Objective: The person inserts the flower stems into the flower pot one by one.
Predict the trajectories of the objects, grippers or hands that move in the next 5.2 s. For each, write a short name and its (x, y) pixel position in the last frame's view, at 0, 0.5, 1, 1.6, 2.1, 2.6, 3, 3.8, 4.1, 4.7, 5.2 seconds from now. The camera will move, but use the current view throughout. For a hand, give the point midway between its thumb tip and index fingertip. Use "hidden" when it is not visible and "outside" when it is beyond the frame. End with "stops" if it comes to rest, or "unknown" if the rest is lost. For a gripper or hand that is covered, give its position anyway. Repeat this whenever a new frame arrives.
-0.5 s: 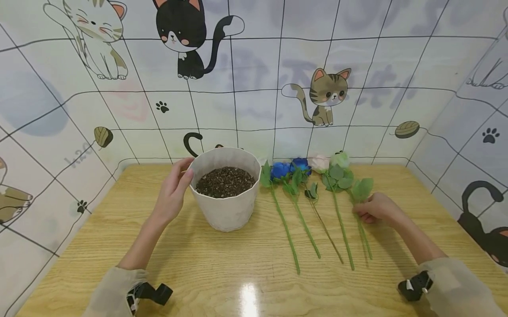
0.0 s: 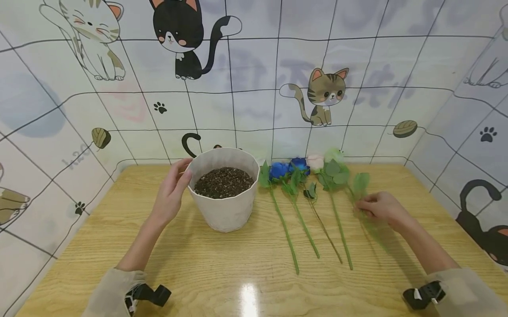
pale green rose: (352, 193) (359, 175) (357, 169) (351, 154) (337, 146) (325, 126) (305, 100) (258, 81) (240, 87) (214, 100) (204, 108)
right hand: (359, 207) (364, 189) (360, 176) (350, 166) (338, 161) (322, 139) (303, 110) (254, 93) (236, 102) (214, 119) (206, 126)

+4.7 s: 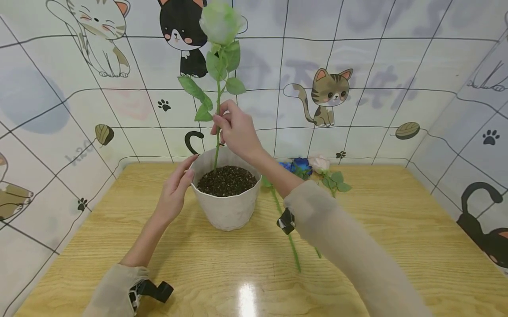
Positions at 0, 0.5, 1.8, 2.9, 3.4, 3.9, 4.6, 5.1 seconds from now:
pale green rose: (219, 99) (209, 106) (197, 116) (186, 120) stops
right hand: (219, 117) (211, 124) (203, 134) (205, 131) (216, 131) (236, 132) (284, 138) (314, 149)

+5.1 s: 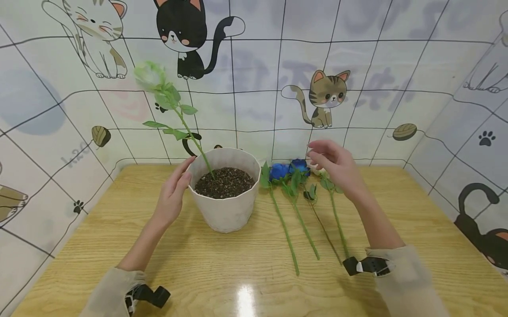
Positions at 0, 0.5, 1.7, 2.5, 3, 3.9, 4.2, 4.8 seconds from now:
pale pink rose: (333, 202) (333, 202) (333, 202) (334, 198) (337, 179) (332, 146) (329, 131) (308, 102)
right hand: (311, 150) (327, 169) (338, 201) (337, 207) (341, 183) (332, 158) (325, 144) (303, 113)

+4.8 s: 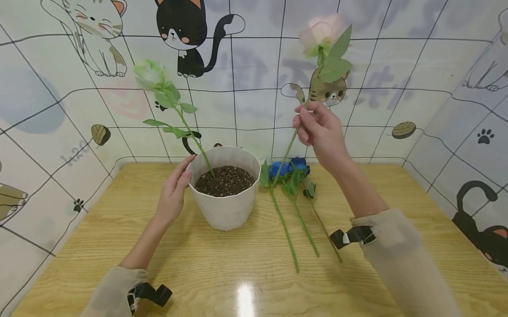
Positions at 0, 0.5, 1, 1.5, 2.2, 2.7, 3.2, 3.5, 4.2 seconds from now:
pale pink rose: (309, 100) (285, 79) (255, 89) (239, 98) (230, 107) (228, 112) (226, 113) (226, 113) (220, 116)
right hand: (303, 111) (276, 91) (249, 102) (236, 111) (228, 121) (227, 126) (226, 129) stops

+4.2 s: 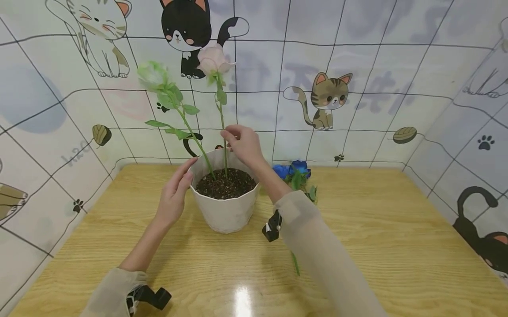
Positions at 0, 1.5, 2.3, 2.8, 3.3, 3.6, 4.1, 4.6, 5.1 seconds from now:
dark blue rose with brown stem: (310, 194) (310, 194) (310, 194) (310, 194) (310, 194) (310, 194) (310, 194) (310, 194) (313, 205)
right hand: (225, 130) (259, 128) (287, 143) (301, 159) (315, 174) (318, 184) (322, 196) (320, 209) (315, 214)

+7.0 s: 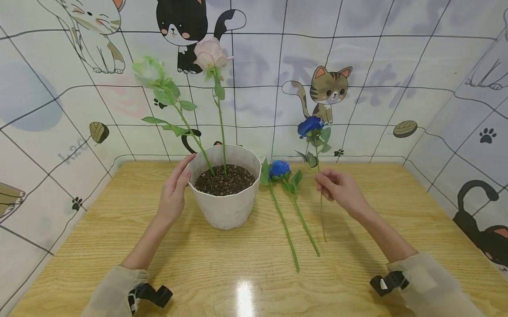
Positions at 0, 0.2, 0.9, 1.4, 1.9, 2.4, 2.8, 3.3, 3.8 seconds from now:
dark blue rose with brown stem: (318, 168) (319, 158) (316, 128) (314, 103) (304, 100) (286, 108) (275, 111) (266, 116) (261, 119)
right hand: (320, 180) (319, 172) (314, 138) (312, 110) (299, 104) (282, 114) (269, 122) (262, 126) (256, 133)

